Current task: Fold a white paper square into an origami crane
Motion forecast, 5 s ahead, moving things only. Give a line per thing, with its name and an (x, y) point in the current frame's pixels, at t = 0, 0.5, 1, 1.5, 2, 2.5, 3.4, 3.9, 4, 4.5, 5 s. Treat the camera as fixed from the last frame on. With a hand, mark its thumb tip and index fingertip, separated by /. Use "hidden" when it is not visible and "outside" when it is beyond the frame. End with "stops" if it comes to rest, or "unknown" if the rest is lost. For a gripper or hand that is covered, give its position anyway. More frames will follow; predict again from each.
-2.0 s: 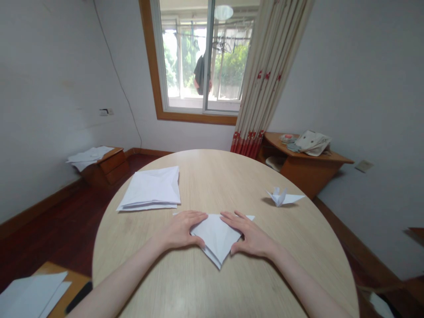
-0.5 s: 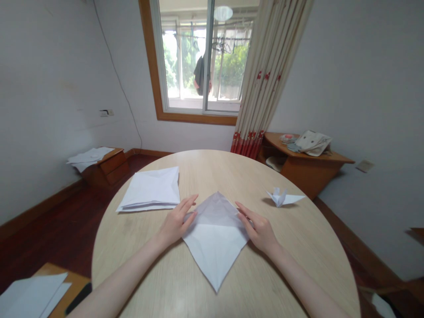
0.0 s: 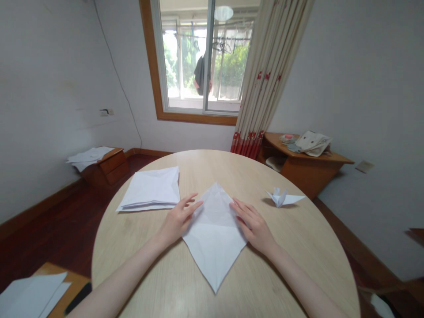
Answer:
white square sheet of origami paper: (215, 231) (214, 233) (214, 240) (218, 236) (220, 231) (221, 234) (221, 231) (221, 231) (221, 231) (224, 245) (225, 247)
left hand: (192, 212)/(204, 203) (194, 217)/(204, 209) (196, 221)/(206, 215) (201, 226)/(206, 218) (202, 227)/(206, 226) (203, 234)/(210, 232) (200, 223)/(199, 199) (199, 224)/(197, 196) (199, 224)/(199, 197) (196, 222)/(203, 220) (206, 229)/(211, 223)
right hand: (240, 217)/(229, 203) (231, 223)/(222, 209) (225, 238)/(217, 231) (227, 231)/(221, 229) (230, 234)/(225, 220) (235, 225)/(227, 212) (232, 222)/(236, 197) (235, 219)/(236, 195) (235, 218)/(234, 198) (247, 220)/(229, 218) (237, 223)/(225, 226)

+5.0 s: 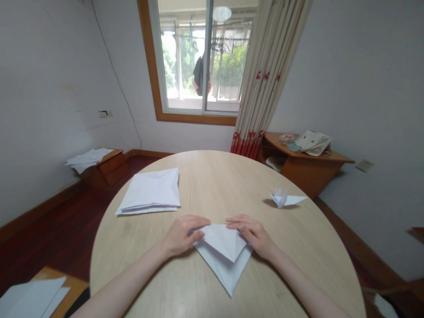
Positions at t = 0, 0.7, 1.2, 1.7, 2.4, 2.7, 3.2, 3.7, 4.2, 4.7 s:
white square sheet of origami paper: (226, 250) (225, 252) (223, 243) (220, 239) (221, 239) (221, 239) (226, 234) stops
left hand: (206, 232)/(212, 226) (210, 243)/(216, 232) (207, 237)/(215, 230) (206, 234)/(214, 225) (209, 235)/(209, 220) (209, 235)/(209, 221) (191, 229)/(207, 218) (190, 218)/(197, 214) (188, 217)/(196, 212) (207, 231)/(212, 220)
right hand: (238, 226)/(225, 229) (227, 239)/(218, 235) (226, 236)/(218, 226) (225, 234)/(217, 220) (226, 234)/(223, 217) (226, 233)/(224, 216) (232, 229)/(225, 214) unknown

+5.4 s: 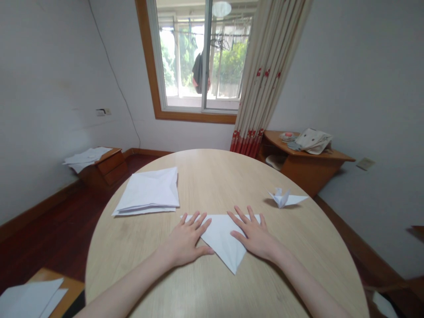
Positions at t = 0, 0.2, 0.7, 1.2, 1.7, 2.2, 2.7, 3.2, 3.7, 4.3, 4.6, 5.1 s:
white square sheet of origami paper: (224, 236) (224, 235) (229, 240) (227, 237) (223, 233) (227, 238) (230, 231) (230, 225) (229, 220) (226, 217) (225, 213) (222, 217)
left hand: (214, 252)/(212, 220) (211, 247)/(212, 222) (205, 234)/(210, 225) (198, 220)/(204, 206) (195, 221)/(203, 203) (200, 226)/(208, 222) (207, 253)/(210, 230) (206, 233)/(207, 235) (202, 226)/(201, 233) (201, 227)/(199, 233) (203, 231)/(201, 236) (214, 244)/(214, 248)
right hand: (231, 230)/(228, 213) (230, 232)/(227, 213) (235, 223)/(227, 214) (247, 216)/(235, 202) (239, 217)/(243, 194) (224, 238)/(215, 226) (221, 247)/(218, 223) (226, 259)/(212, 238) (255, 246)/(225, 222) (232, 240)/(225, 223) (237, 229)/(234, 216) (233, 226)/(226, 215)

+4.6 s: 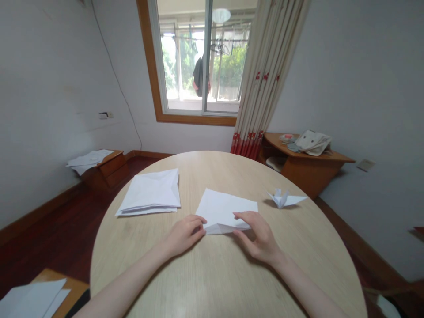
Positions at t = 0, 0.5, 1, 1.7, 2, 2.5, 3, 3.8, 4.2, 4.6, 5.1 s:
white square sheet of origami paper: (225, 213) (222, 216) (220, 216) (215, 222) (213, 221) (214, 222) (212, 219) (211, 216) stops
left hand: (204, 230)/(202, 236) (215, 243)/(214, 248) (215, 247)/(215, 245) (221, 258)/(226, 241) (223, 261)/(228, 238) (220, 263)/(225, 237) (221, 262)/(223, 235) (217, 242)/(219, 229) (214, 239)/(220, 229) stops
right hand: (237, 229)/(233, 215) (233, 226)/(226, 215) (235, 228)/(225, 222) (227, 225)/(223, 222) (226, 225)/(217, 217) (225, 224)/(234, 196) (226, 224)/(232, 196) (231, 220)/(234, 196) (230, 219)/(235, 224) (230, 221)/(234, 228) (229, 229)/(232, 235)

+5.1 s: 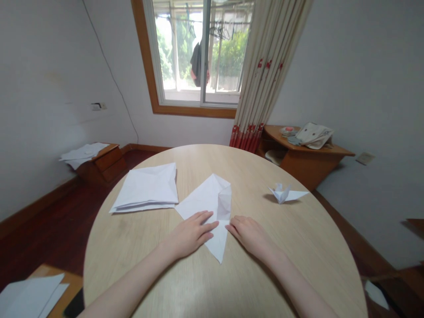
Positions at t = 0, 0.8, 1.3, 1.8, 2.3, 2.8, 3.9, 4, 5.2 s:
white square sheet of origami paper: (210, 208) (209, 210) (209, 210) (209, 210) (208, 210) (209, 212) (218, 212) (218, 212) (211, 213)
left hand: (212, 234)/(219, 223) (212, 234)/(219, 224) (211, 235)/(218, 224) (211, 235)/(219, 224) (211, 236)/(218, 226) (216, 242)/(219, 233) (229, 272)/(232, 246) (224, 254)/(231, 244) (201, 215)/(201, 222)
right hand: (228, 225)/(231, 231) (224, 246)/(229, 250) (224, 251)/(230, 256) (223, 257)/(232, 258) (223, 237)/(227, 242) (243, 220)/(221, 209) (242, 225)/(235, 224) (241, 224)/(236, 228) (234, 225)/(238, 235)

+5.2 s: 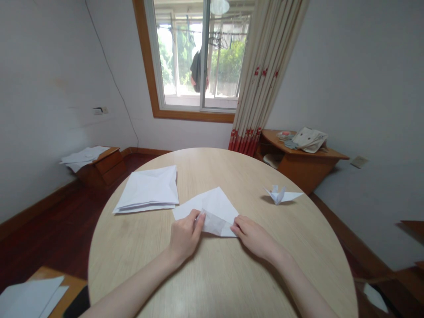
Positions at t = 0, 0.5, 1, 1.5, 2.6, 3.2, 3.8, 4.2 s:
white square sheet of origami paper: (211, 214) (208, 217) (208, 219) (205, 221) stops
left hand: (202, 215)/(202, 222) (197, 210)/(197, 215) (195, 209)/(196, 201) (215, 229)/(211, 230) (214, 232)/(207, 226) (213, 243)/(209, 229) stops
right hand: (233, 225)/(237, 235) (230, 229)/(235, 239) (227, 230)/(233, 240) (222, 236)/(228, 242) (223, 235)/(226, 241) (223, 234)/(226, 241) (217, 241)/(219, 241) (220, 241)/(226, 237)

